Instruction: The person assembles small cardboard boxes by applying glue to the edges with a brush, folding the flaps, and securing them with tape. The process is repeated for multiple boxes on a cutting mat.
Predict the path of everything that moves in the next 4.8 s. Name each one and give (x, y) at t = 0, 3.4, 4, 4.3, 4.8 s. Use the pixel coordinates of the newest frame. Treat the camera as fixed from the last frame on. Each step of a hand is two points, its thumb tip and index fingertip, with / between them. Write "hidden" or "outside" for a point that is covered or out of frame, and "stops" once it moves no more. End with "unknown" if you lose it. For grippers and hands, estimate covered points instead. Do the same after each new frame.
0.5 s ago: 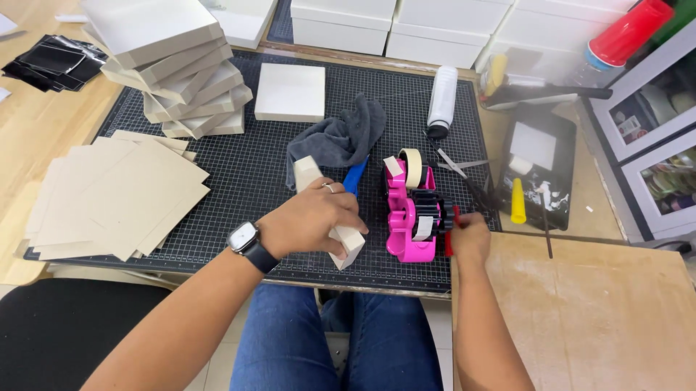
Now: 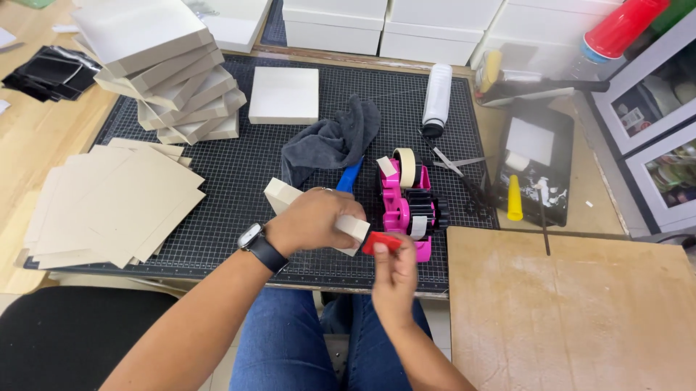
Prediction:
assembled cardboard box tray: (315, 215) (282, 84) stops
notched cardboard box blank: (111, 202) (141, 186) (320, 220) (322, 214) (343, 220)
red plastic scraper: (382, 243) hidden (444, 196) stops
left hand: (353, 247)/(360, 227) (36, 183)/(37, 177) (323, 302)/(339, 291) (333, 297)/(350, 285) (316, 328)/(301, 268)
right hand: (380, 247)/(384, 237) (417, 225)/(435, 192) (328, 245)/(316, 218) (294, 241)/(298, 217) (333, 227)/(339, 211)

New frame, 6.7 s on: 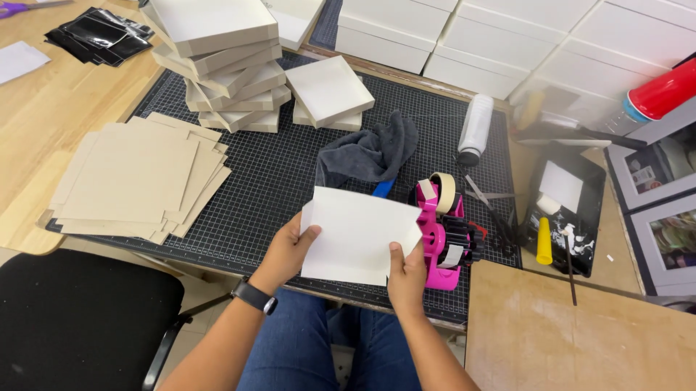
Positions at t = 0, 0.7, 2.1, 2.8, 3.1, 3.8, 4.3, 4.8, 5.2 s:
notched cardboard box blank: (359, 237) (366, 253) (356, 248) (362, 243) (363, 248) (359, 252) stops
long thin glue brush: (571, 270) (571, 270) (615, 262) (614, 263) (652, 318) (517, 288) (516, 289) (535, 301) (528, 298)
left hand: (320, 223)/(319, 206) (380, 233)/(384, 233) (360, 241)/(386, 222) (379, 240)/(390, 225) (394, 240)/(391, 230) (393, 241)/(389, 236) stops
right hand: (392, 242)/(408, 224) (394, 258)/(404, 243) (611, 262)/(598, 258) (609, 267)/(598, 264) (637, 301)/(624, 298) (513, 287)/(495, 280) (512, 288)/(496, 281) (533, 297)/(515, 295) (528, 296)/(507, 293)

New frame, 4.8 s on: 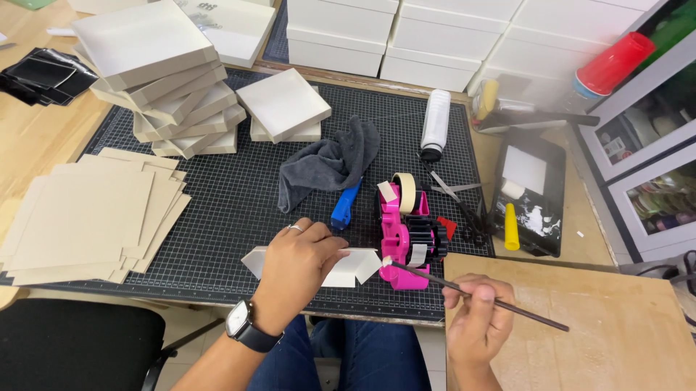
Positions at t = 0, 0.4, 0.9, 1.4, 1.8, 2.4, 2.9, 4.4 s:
notched cardboard box blank: (313, 266) (313, 266) (314, 264) (315, 248) (306, 246) (312, 253) stops
long thin glue brush: (476, 295) (472, 292) (557, 246) (555, 287) (391, 343) (383, 345) (367, 357) (378, 362)
left hand: (346, 252)/(342, 246) (346, 252)/(342, 247) (348, 255)/(346, 249) (321, 224)/(309, 232) (313, 208)/(318, 178) (329, 212)/(330, 181) stops
right hand: (484, 289)/(468, 290) (481, 288)/(462, 288) (558, 239)/(552, 237) (566, 287)/(558, 278) (388, 345)/(377, 329) (371, 343)/(361, 334) (367, 365)/(357, 351) (381, 369)/(365, 357)

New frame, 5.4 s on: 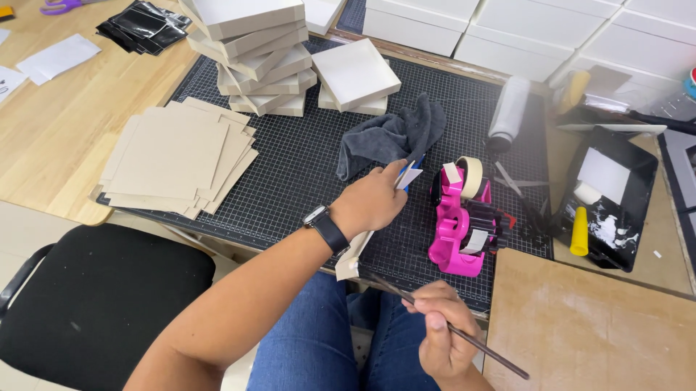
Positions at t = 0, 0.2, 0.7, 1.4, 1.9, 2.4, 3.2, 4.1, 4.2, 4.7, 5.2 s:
notched cardboard box blank: (372, 225) (372, 224) (374, 222) (376, 220) (374, 224) (374, 224) (374, 219) (316, 220) (319, 219) (320, 217) (330, 215)
long thin glue brush: (442, 320) (443, 325) (527, 329) (602, 254) stops
left hand: (400, 190)/(404, 159) (399, 190)/(403, 159) (399, 189)/(405, 159) (394, 190)/(402, 158) (395, 190)/(402, 157) (398, 190)/(403, 159) (392, 194)/(388, 175) (325, 214)/(346, 212) (330, 214)/(352, 213) (367, 213)/(367, 210) (378, 209)/(374, 209)
right hand: (435, 314)/(418, 305) (437, 318)/(420, 308) (527, 329)/(525, 317) (669, 300)/(676, 289) (350, 288)/(365, 253) (355, 277)/(361, 266) (415, 169)/(454, 142) (379, 163)/(386, 163) (379, 163)/(385, 161) (380, 161)/(388, 152) (384, 236)/(385, 211)

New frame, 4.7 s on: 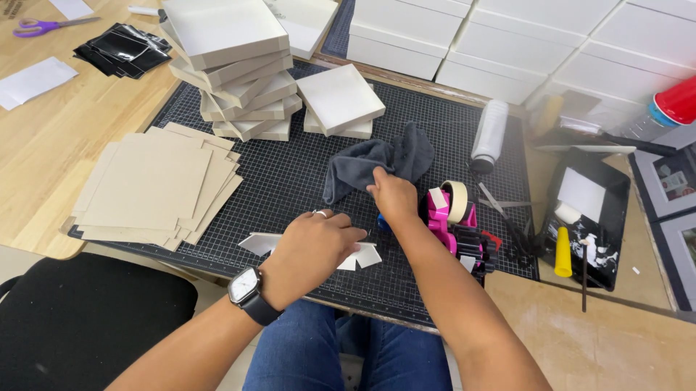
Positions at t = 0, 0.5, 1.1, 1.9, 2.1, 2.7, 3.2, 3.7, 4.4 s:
notched cardboard box blank: (311, 251) (321, 247) (345, 248) (348, 246) stops
left hand: (359, 246)/(359, 241) (370, 242)/(366, 241) (400, 270)/(405, 255) (401, 279)/(407, 255) (401, 278)/(407, 255) (403, 278)/(409, 254) (392, 277)/(403, 249) (399, 282)/(405, 254) (399, 276)/(404, 251)
right hand: (370, 187)/(378, 178) (377, 267)/(376, 241) (385, 282)/(398, 258) (386, 280)/(400, 258) (387, 280)/(401, 258) (386, 280)/(402, 259) (385, 280)/(402, 258) (386, 279)/(401, 258) (471, 271)/(479, 267)

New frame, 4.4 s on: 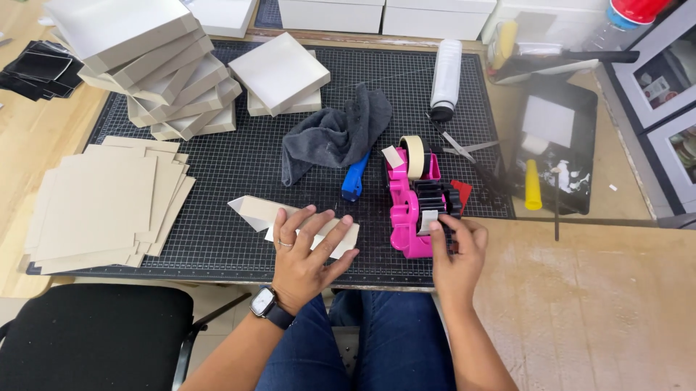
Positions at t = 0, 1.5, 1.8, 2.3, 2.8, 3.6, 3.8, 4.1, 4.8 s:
short strip of masking tape: (428, 222) (358, 235) (357, 238) (354, 239) (351, 241) (351, 241) (351, 240) hidden hidden
left hand: (355, 246)/(351, 220) (355, 246)/(355, 222) (354, 244)/(355, 221) (354, 249)/(354, 226) (346, 241)/(352, 228) (347, 243)/(351, 228) (347, 241)/(351, 227) (347, 240)/(347, 222) (348, 233)/(353, 211)
right hand: (433, 225)/(442, 219) (361, 227)/(363, 185) (360, 233)/(360, 192) (357, 235)/(351, 215) (355, 236)/(353, 214) (357, 232)/(356, 220) (352, 244)/(355, 224) (414, 246)/(406, 249) (461, 189)/(463, 187)

